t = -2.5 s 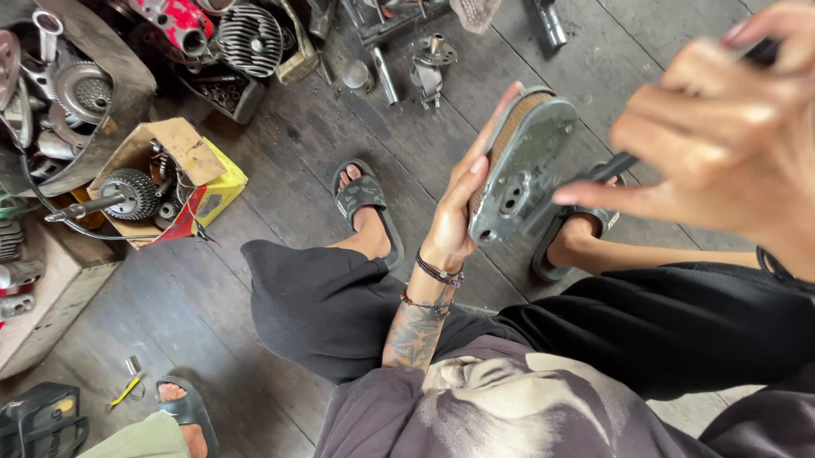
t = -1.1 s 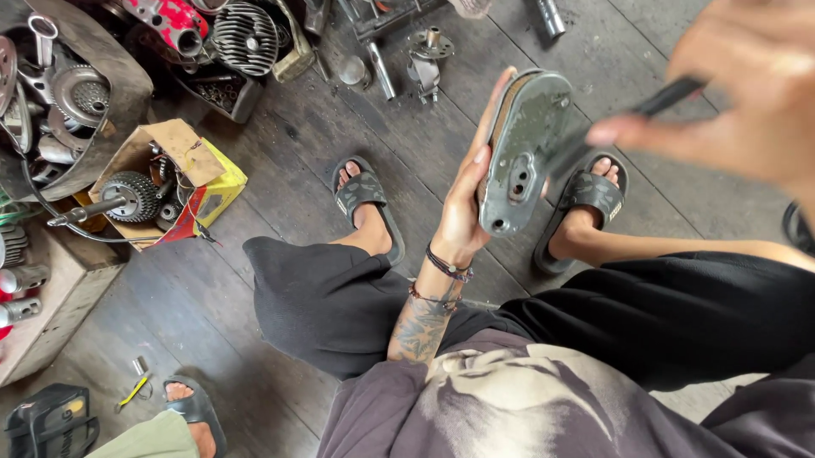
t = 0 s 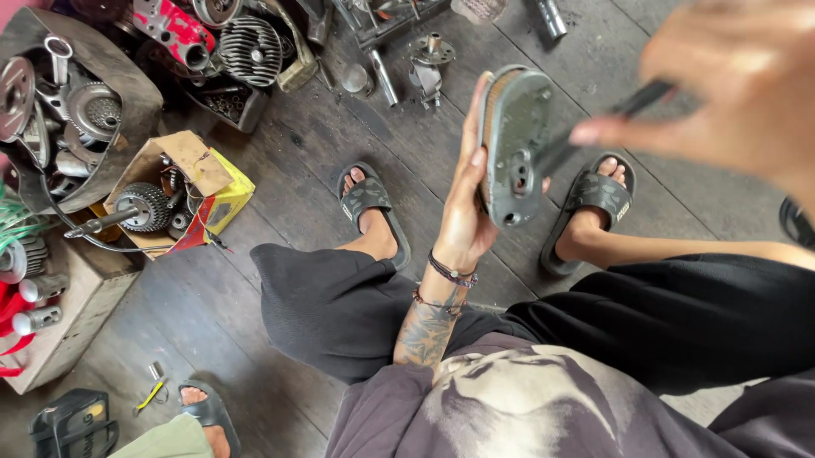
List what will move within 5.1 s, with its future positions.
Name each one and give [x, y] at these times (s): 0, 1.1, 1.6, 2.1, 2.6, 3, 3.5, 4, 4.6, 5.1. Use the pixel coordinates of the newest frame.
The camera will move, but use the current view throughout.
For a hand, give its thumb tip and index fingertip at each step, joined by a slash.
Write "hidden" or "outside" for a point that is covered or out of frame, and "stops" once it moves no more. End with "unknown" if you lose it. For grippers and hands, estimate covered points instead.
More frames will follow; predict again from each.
black-handled cleaning brush: [647, 98] [627, 134] [630, 130] [633, 130] [643, 122] [654, 101] [661, 102] [652, 109] [625, 140] [618, 114]
left hand: [487, 152]/[480, 80] [460, 155]/[471, 87] [462, 152]/[472, 87] [470, 154]/[479, 86] [469, 150]/[481, 84] [468, 149]/[475, 77] [463, 147]/[466, 76] [479, 148]/[492, 82] [482, 147]/[495, 84] [465, 143]/[468, 75]
right hand: [568, 135]/[667, 101] [538, 165]/[638, 133] [545, 162]/[644, 128] [559, 169]/[654, 123] [568, 161]/[660, 119] [581, 149]/[679, 100] [580, 146]/[684, 100] [570, 153]/[666, 106] [543, 183]/[626, 132] [543, 149]/[629, 107]

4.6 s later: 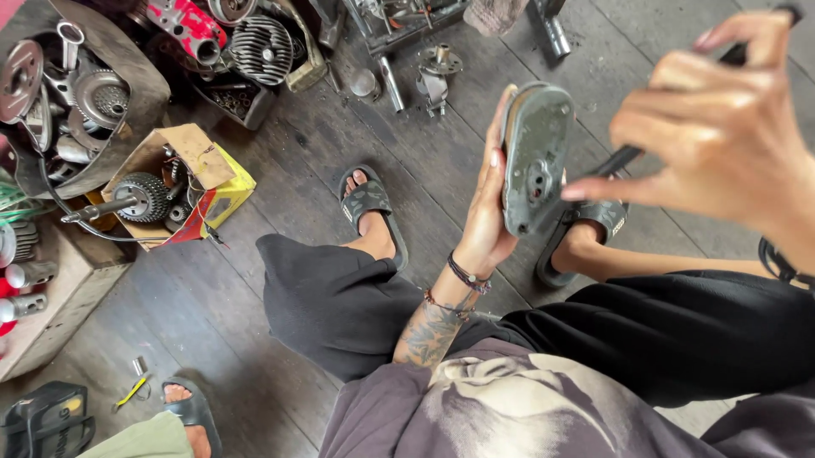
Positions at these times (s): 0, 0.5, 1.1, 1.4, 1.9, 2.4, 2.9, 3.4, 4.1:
oval metal air filter: [537, 158] [516, 150] [519, 149] [534, 174] [538, 179] [537, 187] [530, 189] stops
black-handled cleaning brush: [632, 151] [625, 127] [646, 100] [630, 128] [644, 144] [637, 134] [636, 147] [631, 154] [622, 177]
left hand: [496, 150]/[508, 93] [480, 146]/[483, 82] [483, 146]/[485, 85] [505, 159]/[514, 113] [514, 164]/[520, 121] [514, 171]/[518, 125] [505, 170]/[511, 125] [510, 174]/[514, 127] [508, 172]/[520, 122]
right hand: [552, 189]/[632, 145] [553, 157]/[636, 121] [576, 134]/[655, 109] [563, 156]/[634, 129] [582, 156]/[655, 148] [566, 152]/[647, 136] [572, 170]/[639, 146] [565, 176]/[641, 156] [557, 199]/[639, 175]

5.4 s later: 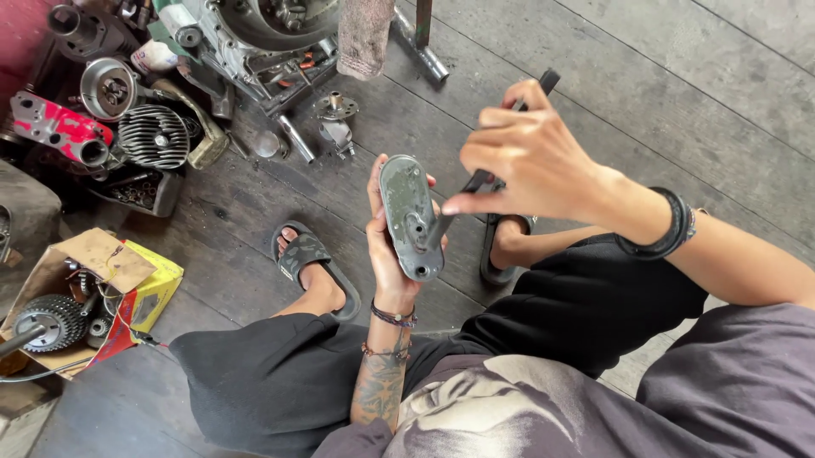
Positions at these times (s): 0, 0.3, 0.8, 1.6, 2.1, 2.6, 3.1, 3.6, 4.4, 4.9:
oval metal air filter: [410, 216] [406, 216] [406, 216] [416, 213] [421, 217] [428, 220] [428, 218] [430, 221] [413, 216] [406, 216]
black-handled cleaning brush: [479, 179] [476, 179] [459, 186] [477, 142] [484, 140] [488, 164] [484, 175] [485, 193] [479, 180] [478, 167]
left hand: [388, 205]/[380, 158] [381, 207]/[375, 159] [381, 207]/[378, 155] [382, 208]/[386, 155] [383, 209]/[390, 156] [387, 215]/[397, 161] [393, 212]/[400, 161] [395, 215]/[404, 163] [380, 212]/[384, 155] [371, 215]/[375, 158]
right hand: [442, 211]/[488, 177] [442, 215]/[485, 179] [424, 218]/[463, 165] [441, 191]/[485, 129] [448, 187]/[512, 126] [456, 208]/[501, 142] [449, 214]/[488, 151] [450, 226]/[510, 163] [440, 221]/[491, 163] [435, 210]/[491, 158]

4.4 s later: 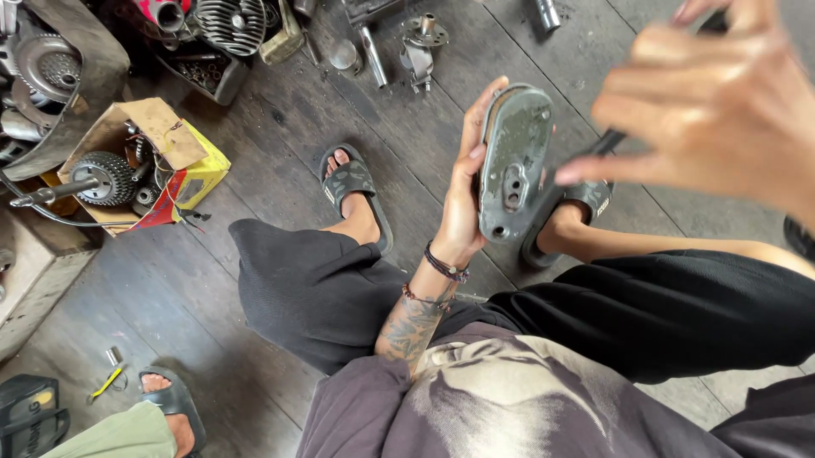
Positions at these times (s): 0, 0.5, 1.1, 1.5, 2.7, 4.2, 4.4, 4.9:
oval metal air filter: [514, 163] [509, 160] [479, 145] [491, 142] [497, 157] [498, 143] [486, 140] [496, 135]
black-handled cleaning brush: [611, 140] [617, 124] [610, 127] [573, 211] [588, 195] [580, 223] [581, 212] [583, 205]
left hand: [485, 146]/[499, 84] [476, 147]/[492, 85] [440, 145]/[434, 76] [449, 145]/[443, 82] [471, 140]/[492, 74] [472, 125]/[487, 88] [446, 125]/[448, 92] [462, 122]/[465, 92]
right hand: [547, 175]/[631, 125] [547, 161]/[633, 118] [634, 136]/[581, 165] [576, 212]/[565, 245] [588, 200]/[608, 196] [581, 237]/[614, 220] [583, 217]/[614, 209] [577, 210]/[616, 206]

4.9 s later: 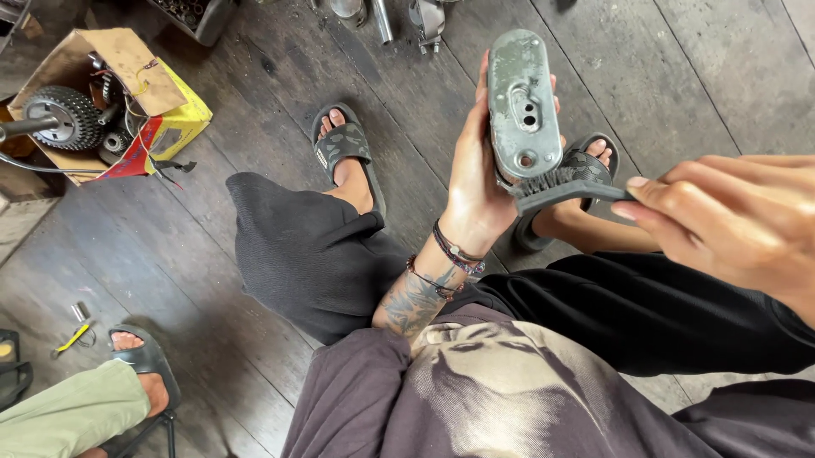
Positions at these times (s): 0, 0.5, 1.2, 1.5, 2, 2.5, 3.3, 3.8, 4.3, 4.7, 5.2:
oval metal air filter: [523, 107] [526, 109] [523, 109] [521, 109] [519, 109] [512, 99] [536, 102] [497, 95] [497, 102] [517, 105] [498, 96]
black-handled cleaning brush: [618, 193] [630, 191] [602, 203] [620, 202] [655, 193] [621, 201] [630, 200] [634, 200] [588, 204] [590, 203] [630, 185]
left hand: [489, 88]/[493, 53] [490, 91]/[493, 59] [482, 91]/[485, 55] [483, 93]/[484, 57] [480, 94]/[478, 55] [472, 92]/[452, 45] [502, 90]/[469, 33] [471, 98]/[429, 39] [477, 103]/[430, 47] [488, 99]/[475, 61] [459, 81]/[476, 63]
right hand: [611, 198]/[654, 198] [631, 194]/[671, 199] [599, 206]/[641, 210] [619, 204]/[663, 214] [669, 200]/[697, 193] [620, 210]/[647, 210] [631, 212]/[663, 209] [642, 219]/[618, 227] [600, 220]/[596, 234] [605, 213]/[602, 224] [643, 194]/[636, 190]

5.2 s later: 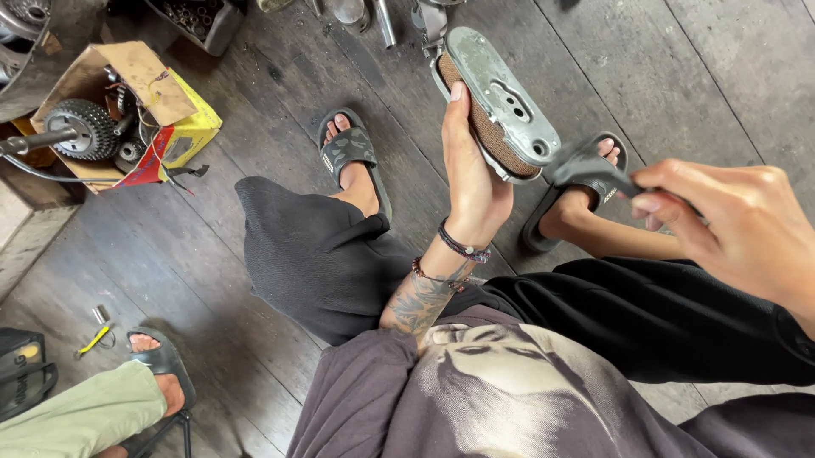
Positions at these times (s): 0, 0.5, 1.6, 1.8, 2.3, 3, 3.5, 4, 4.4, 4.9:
oval metal air filter: [497, 102] [498, 108] [493, 114] [493, 113] [490, 112] [515, 117] [513, 115] [490, 112] [501, 112] [503, 113]
black-handled cleaning brush: [633, 188] [635, 191] [651, 179] [646, 196] [638, 191] [629, 200] [634, 200] [645, 182] [634, 201] [634, 207]
left hand: [456, 89]/[475, 70] [454, 99]/[471, 78] [449, 105]/[482, 84] [444, 107]/[480, 80] [443, 107]/[483, 79] [473, 108]/[500, 97] [470, 107]/[498, 92] [441, 106]/[478, 78] [455, 105]/[487, 85] [457, 106]/[496, 83]
right hand: [646, 198]/[639, 194] [650, 199]/[648, 193] [669, 181]/[664, 182] [661, 199]/[653, 203] [657, 191]/[653, 193] [644, 209]/[641, 204] [652, 200]/[646, 202] [656, 195]/[652, 193] [653, 199]/[648, 204] [654, 203]/[648, 208]

